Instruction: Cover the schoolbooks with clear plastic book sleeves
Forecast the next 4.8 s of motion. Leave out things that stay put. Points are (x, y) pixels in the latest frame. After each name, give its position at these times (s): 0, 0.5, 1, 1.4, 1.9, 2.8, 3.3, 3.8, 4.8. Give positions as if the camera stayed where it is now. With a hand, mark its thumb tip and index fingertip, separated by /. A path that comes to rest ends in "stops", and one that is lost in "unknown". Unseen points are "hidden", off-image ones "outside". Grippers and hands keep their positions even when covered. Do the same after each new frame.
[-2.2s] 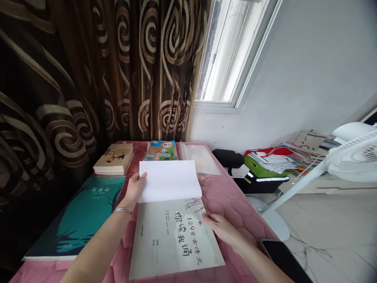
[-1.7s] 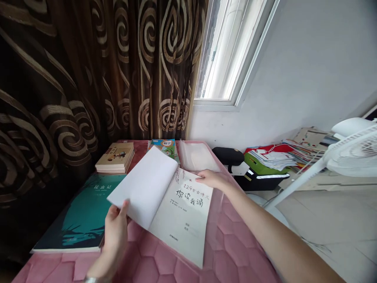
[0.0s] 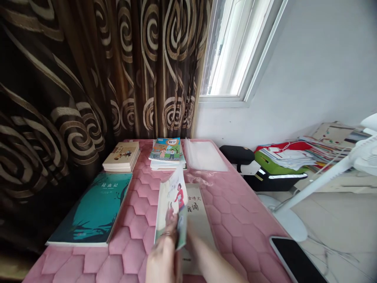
green and cream poetry schoolbook: (181, 220) (185, 222) (186, 225) (186, 225) (186, 225) (182, 217) (180, 217) (186, 210) (179, 206)
clear plastic book sleeve: (184, 220) (187, 222) (187, 225) (187, 225) (187, 225) (182, 217) (180, 217) (186, 210) (179, 206)
left hand: (173, 244)/(177, 227) (178, 204)/(175, 190) (184, 211)/(180, 196) (174, 207)/(171, 194) (163, 198)/(165, 190) (159, 190)/(159, 185) (202, 211)/(198, 194) (164, 187)/(157, 179) (161, 187)/(163, 191)

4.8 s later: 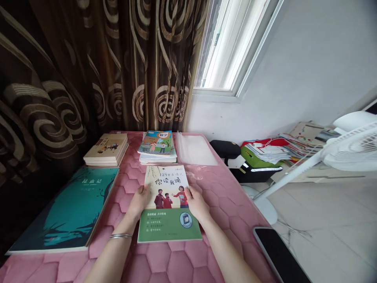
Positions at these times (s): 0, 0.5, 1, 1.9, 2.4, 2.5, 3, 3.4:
left hand: (150, 183)/(152, 187) (144, 190)/(145, 181) (142, 199)/(147, 183) unknown
right hand: (186, 188)/(182, 188) (186, 190)/(183, 188) (185, 189)/(182, 184) (184, 187)/(185, 196) (184, 189)/(187, 200) stops

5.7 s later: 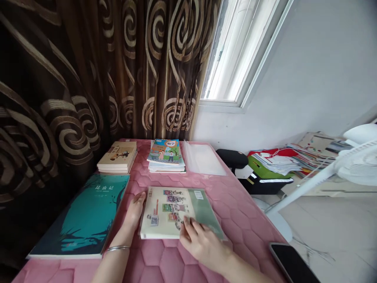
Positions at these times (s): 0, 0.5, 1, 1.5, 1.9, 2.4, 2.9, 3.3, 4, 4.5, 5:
clear plastic book sleeve: (179, 211) (181, 216) (178, 210) (168, 170) (166, 173) (172, 173) stops
left hand: (146, 192)/(148, 193) (154, 201)/(150, 190) (144, 195)/(146, 193) (152, 200)/(153, 195) (152, 199)/(153, 194) (152, 200)/(153, 195) (171, 226)/(172, 218) (166, 253)/(179, 226) (164, 251)/(179, 225) (163, 219)/(166, 217) (159, 202)/(154, 212)
right hand: (187, 231)/(181, 227) (190, 245)/(184, 235) (194, 225)/(192, 231) (183, 153)/(181, 155) (176, 165)/(174, 161) (183, 260)/(169, 229) (184, 252)/(171, 229) (189, 248)/(177, 233) (191, 244)/(180, 239) (196, 213)/(192, 218) (195, 210)/(190, 213)

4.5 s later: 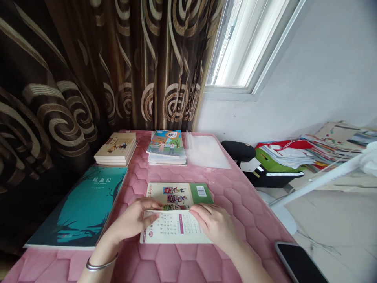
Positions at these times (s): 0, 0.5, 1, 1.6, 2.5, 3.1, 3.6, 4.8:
left hand: (159, 215)/(163, 212) (155, 197)/(151, 206) (164, 231)/(162, 224) (162, 235)/(168, 232) (166, 237)/(171, 230) (168, 215)/(168, 221) (165, 211)/(166, 218) (161, 208)/(162, 213)
right hand: (195, 209)/(191, 214) (194, 207)/(189, 208) (185, 225)/(185, 232) (190, 236)/(183, 237) (188, 232)/(188, 243) (191, 219)/(188, 224) (190, 217)/(177, 212) (188, 211)/(177, 211)

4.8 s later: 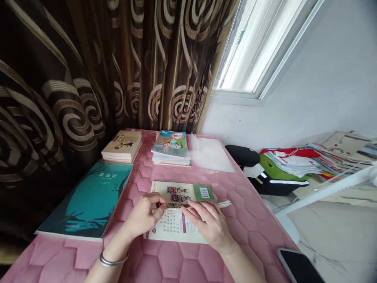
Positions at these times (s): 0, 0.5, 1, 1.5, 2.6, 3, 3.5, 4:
left hand: (165, 205)/(167, 210) (164, 204)/(163, 208) (157, 196)/(156, 201) (161, 199)/(161, 201) (169, 198)/(163, 201) (167, 199)/(159, 193) (178, 206)/(176, 219) (181, 212)/(180, 222)
right hand: (192, 209)/(181, 209) (193, 209)/(181, 209) (195, 208)/(185, 204) (195, 207)/(184, 205) (182, 212)/(171, 204) (182, 209)/(175, 205) (181, 212)/(175, 208) (185, 210)/(178, 210)

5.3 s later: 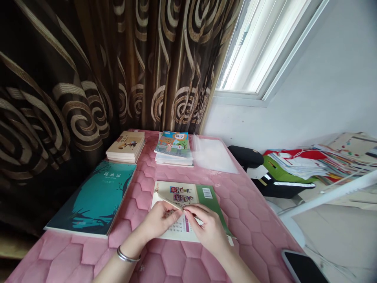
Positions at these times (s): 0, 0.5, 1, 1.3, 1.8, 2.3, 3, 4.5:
left hand: (183, 213)/(189, 213) (182, 212)/(188, 211) (181, 211)/(186, 208) (182, 210)/(187, 210) (157, 187)/(176, 207) unknown
right hand: (188, 211)/(182, 211) (189, 210)/(182, 211) (188, 213)/(178, 205) (191, 213)/(176, 204) (193, 211)/(177, 202) (190, 212)/(178, 203) (176, 226)/(168, 220) (174, 209)/(169, 199)

